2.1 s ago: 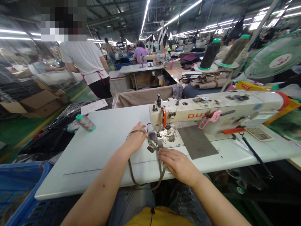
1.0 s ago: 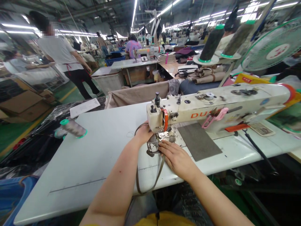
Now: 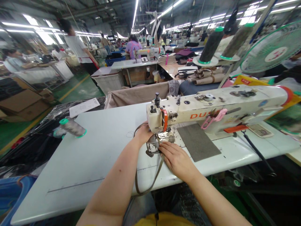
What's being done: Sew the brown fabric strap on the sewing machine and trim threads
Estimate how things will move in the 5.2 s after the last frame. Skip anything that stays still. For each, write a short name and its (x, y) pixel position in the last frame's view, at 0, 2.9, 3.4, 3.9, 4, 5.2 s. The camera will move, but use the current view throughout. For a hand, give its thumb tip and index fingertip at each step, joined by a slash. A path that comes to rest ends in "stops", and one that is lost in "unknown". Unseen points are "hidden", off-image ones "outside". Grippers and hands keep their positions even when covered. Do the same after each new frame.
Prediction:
brown fabric strap: (158, 173) (160, 146) (161, 151) (162, 157) (159, 169) (151, 170)
left hand: (155, 129)/(155, 128) (150, 127)/(150, 118) unknown

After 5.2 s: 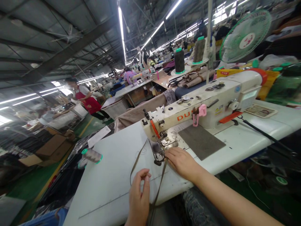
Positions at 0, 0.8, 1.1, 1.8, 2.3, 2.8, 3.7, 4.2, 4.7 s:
brown fabric strap: (161, 179) (167, 180) (165, 185) (164, 186) (165, 184) (166, 183) (160, 189) stops
pink thread snips: (195, 118) (195, 118) (195, 118) (195, 118) (192, 124) (187, 149) (168, 181) (165, 180) (178, 164)
left hand: (146, 176)/(147, 170) (142, 161)/(142, 157) (153, 172)/(156, 173) (155, 166)/(150, 157) (166, 177)/(166, 171) (168, 184)/(166, 182) (156, 182)/(155, 190) (161, 186)/(159, 194) (109, 173)/(106, 170)
right hand: (166, 158)/(164, 157) (169, 156)/(166, 158) (173, 156)/(165, 157) (191, 143)/(187, 141) (191, 120)/(192, 121) (186, 146)/(186, 150) (169, 183)/(173, 185) (167, 182)/(171, 183) (178, 164)/(182, 168)

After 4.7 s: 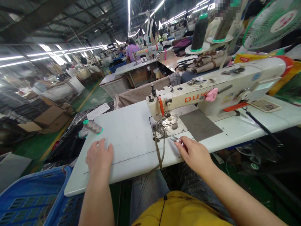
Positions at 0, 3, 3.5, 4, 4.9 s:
brown fabric strap: (160, 160) (181, 160) (180, 156) (173, 156) (153, 178)
pink thread snips: (177, 141) (198, 105) stops
right hand: (177, 142)/(180, 145) (166, 140)/(162, 137) (166, 141)/(162, 138) (166, 141)/(163, 138) (168, 136)/(165, 134)

